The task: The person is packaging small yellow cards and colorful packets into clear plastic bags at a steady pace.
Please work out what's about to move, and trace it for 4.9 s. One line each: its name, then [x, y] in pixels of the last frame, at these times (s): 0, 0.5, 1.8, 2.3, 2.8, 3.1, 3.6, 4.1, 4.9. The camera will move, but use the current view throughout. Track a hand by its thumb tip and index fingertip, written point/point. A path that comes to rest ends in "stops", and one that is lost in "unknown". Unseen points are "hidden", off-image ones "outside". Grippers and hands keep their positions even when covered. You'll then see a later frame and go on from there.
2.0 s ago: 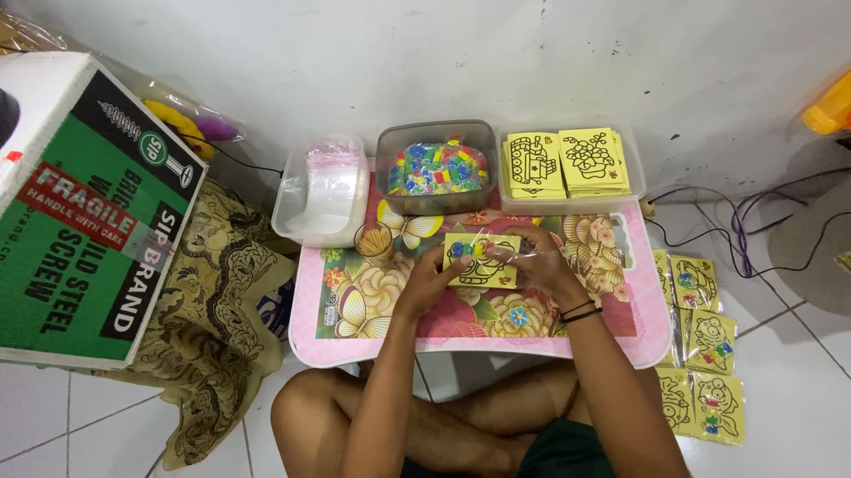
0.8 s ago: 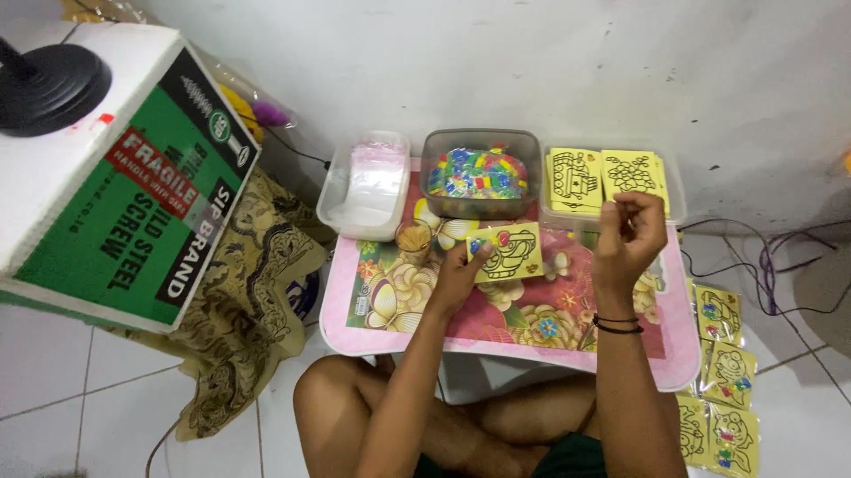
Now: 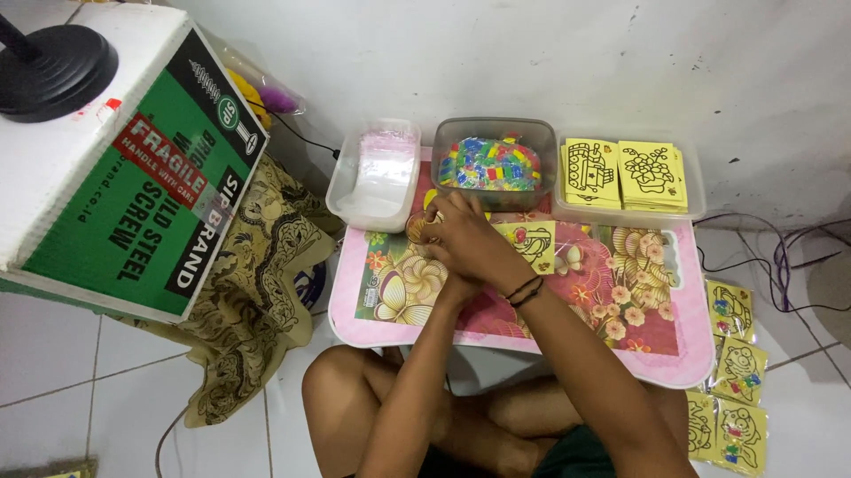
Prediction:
thin wooden stick: hidden [527, 216] [539, 241] [537, 244] hidden hidden hidden hidden hidden
left hand: [489, 248]/[496, 258] [503, 240]/[505, 261] [510, 246]/[508, 247] [510, 254]/[505, 241] stops
right hand: [431, 253]/[429, 248] [554, 204]/[553, 205] [530, 251]/[537, 241] [535, 248]/[537, 244] [542, 253]/[526, 243] [538, 258]/[526, 247] [538, 260]/[527, 254] [538, 258]/[526, 252] [544, 257]/[526, 242]

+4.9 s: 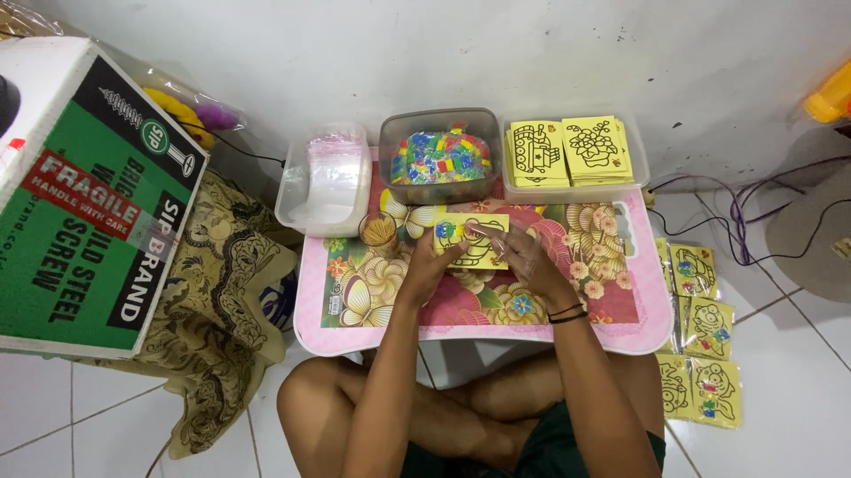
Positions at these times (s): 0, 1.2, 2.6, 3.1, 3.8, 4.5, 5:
yellow car picture card in clear bag with colorful packet: [472, 240] [489, 260] [498, 251] [493, 239] [500, 230] [764, 265] [700, 265]
left hand: [464, 245]/[462, 233] [462, 236]/[448, 202] [471, 237]/[463, 216] [468, 237]/[457, 213] [461, 232]/[459, 213] [460, 234]/[462, 218] [457, 237]/[460, 220]
right hand: [497, 244]/[479, 231] [515, 225]/[541, 193] [513, 215]/[513, 219] [508, 223]/[514, 210] [521, 224]/[518, 220] [774, 284]/[800, 263] [723, 282]/[725, 262]

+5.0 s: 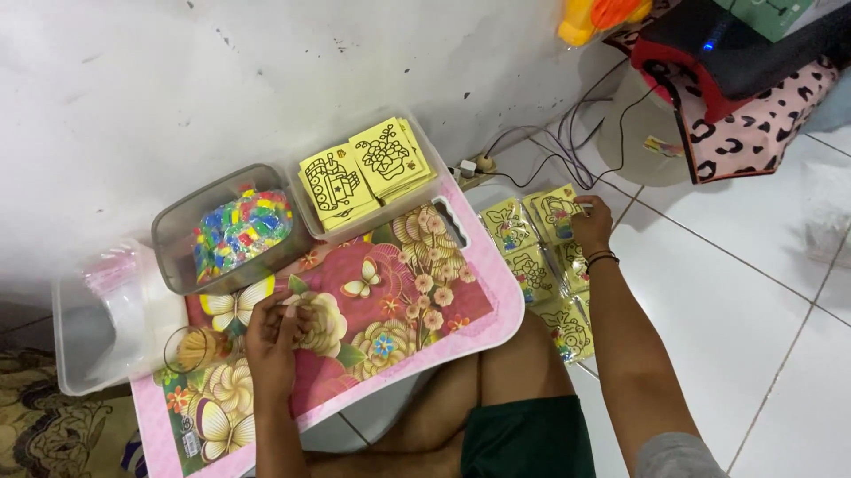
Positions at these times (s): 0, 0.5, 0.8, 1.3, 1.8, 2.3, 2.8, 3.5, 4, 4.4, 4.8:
clear plastic bag: hidden hidden hidden hidden hidden hidden hidden [117, 336] [132, 301] [296, 281] [289, 325]
left hand: [292, 314]/[290, 294] [293, 310]/[298, 299] [292, 310]/[300, 302] [293, 317]/[301, 306] [282, 326]/[284, 319] [300, 320]/[300, 310] [318, 318]/[313, 298] [293, 322]/[289, 303] [305, 314]/[303, 298] [305, 333]/[305, 297] [275, 317]/[291, 323]
right hand: [580, 221]/[575, 202] [560, 212]/[565, 205] [564, 204]/[569, 192] [322, 234]/[309, 225] [99, 391]/[101, 366] [107, 374]/[97, 370] [99, 322]/[79, 324] [112, 357]/[119, 348] [119, 277]/[110, 271] [337, 265]/[342, 258] [341, 301]/[329, 286]

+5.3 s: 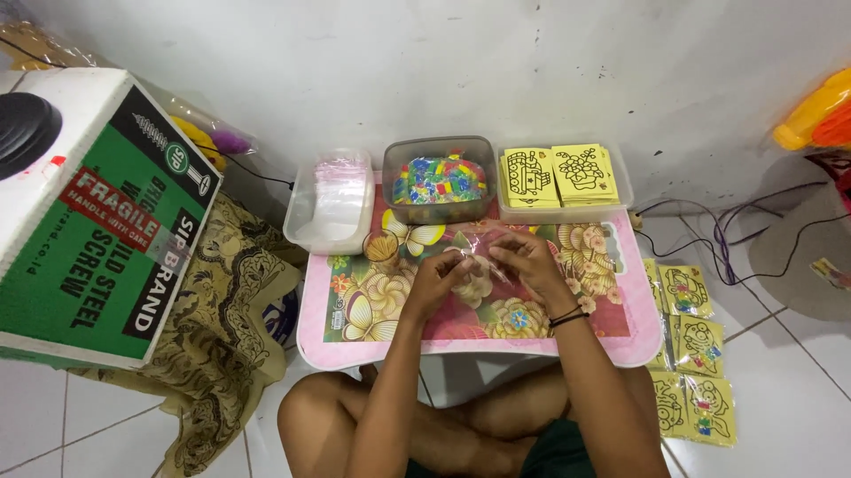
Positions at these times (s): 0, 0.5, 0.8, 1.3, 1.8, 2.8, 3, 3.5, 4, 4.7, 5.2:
yellow flower picture card: [582, 171] [582, 171] [582, 171] [581, 169] [598, 164] [527, 229] [523, 237] [521, 248] [504, 261] [525, 254] [520, 257]
clear plastic bag: [479, 262] [482, 270] [474, 278] [478, 280] [476, 279] [478, 282] [478, 284] [479, 291] [475, 301] [486, 270] [491, 264]
left hand: [472, 261]/[475, 271] [476, 266]/[473, 271] [480, 269]/[473, 272] [481, 268]/[474, 273] [481, 267]/[475, 272] [479, 267]/[473, 273] [479, 262]/[476, 278] [483, 268]/[489, 274] [481, 272]/[483, 281] [442, 245]/[484, 255] [463, 260]/[470, 245]
right hand: [491, 251]/[491, 244] [504, 238]/[500, 239] [543, 221]/[540, 220] [584, 201]/[577, 178] [625, 170]/[614, 167] [560, 221]/[556, 214] [556, 225]/[551, 215] [548, 227]/[538, 221] [517, 254]/[504, 230] [530, 255]/[526, 246] [557, 284]/[530, 258]

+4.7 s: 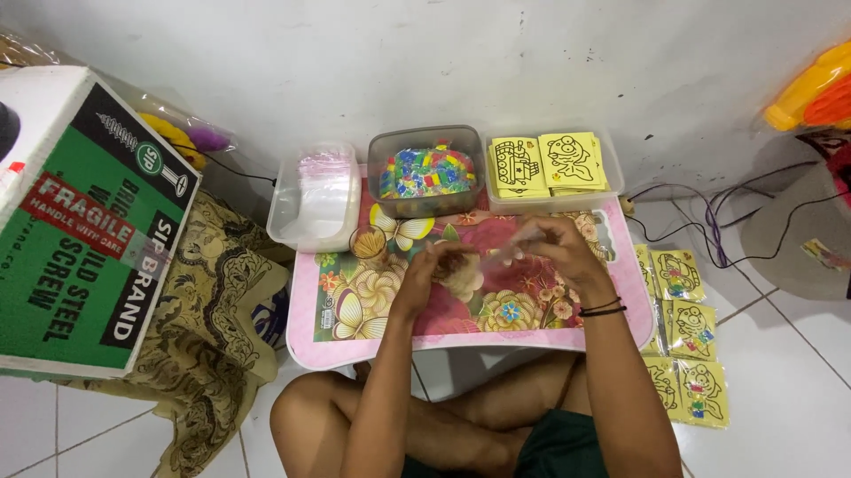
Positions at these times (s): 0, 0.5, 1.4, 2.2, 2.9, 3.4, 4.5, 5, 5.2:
yellow flower picture card: [512, 247] [507, 249] [471, 239] [458, 250] [452, 246] [445, 250] [444, 250] [449, 254] [451, 256]
clear plastic bag: [472, 264] [478, 257] [475, 238] [465, 249] [460, 244] [458, 248] [456, 247] [461, 252] [463, 254]
small colorful packet: hidden hidden hidden hidden hidden hidden [535, 205] [501, 245] [478, 244]
left hand: [426, 240]/[470, 249] [449, 254]/[457, 238] [458, 252]/[453, 233] [445, 249]/[450, 254] [432, 246]/[443, 246] [433, 245]/[443, 253] stops
right hand: [517, 247]/[513, 239] [545, 276]/[517, 251] [500, 237]/[507, 226] [486, 251]/[492, 243] [546, 222]/[536, 223] [433, 180]/[430, 180] [537, 202]/[543, 194] [513, 242]/[515, 232] [487, 242]/[494, 230]

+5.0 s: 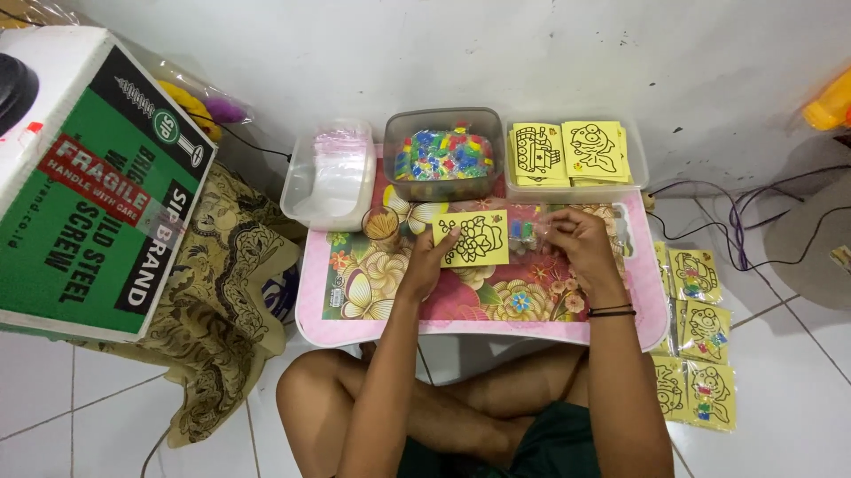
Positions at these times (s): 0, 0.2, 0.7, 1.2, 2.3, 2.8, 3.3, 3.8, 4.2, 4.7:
small colorful packet: [527, 232] [503, 230] [476, 241] [477, 235] [466, 237] [459, 227] [456, 221] [459, 219] [454, 219] [447, 218]
thin wooden stick: hidden hidden hidden hidden hidden hidden hidden hidden [385, 219] [522, 202]
left hand: [453, 229]/[460, 238] [456, 229]/[465, 239] [456, 236]/[462, 242] [465, 243]/[466, 246] [467, 243]/[469, 255] [453, 231]/[465, 239] [451, 229]/[460, 229] [429, 220]/[439, 205] [442, 225]/[450, 223] [445, 224]/[456, 232]
right hand: [539, 230]/[541, 220] [513, 229]/[520, 217] [488, 240]/[487, 228] [498, 244]/[498, 233] [482, 239]/[493, 243] [512, 221]/[510, 215] [481, 203]/[474, 194] [378, 244]/[376, 239] [388, 221]/[385, 218] [543, 196]/[542, 193]

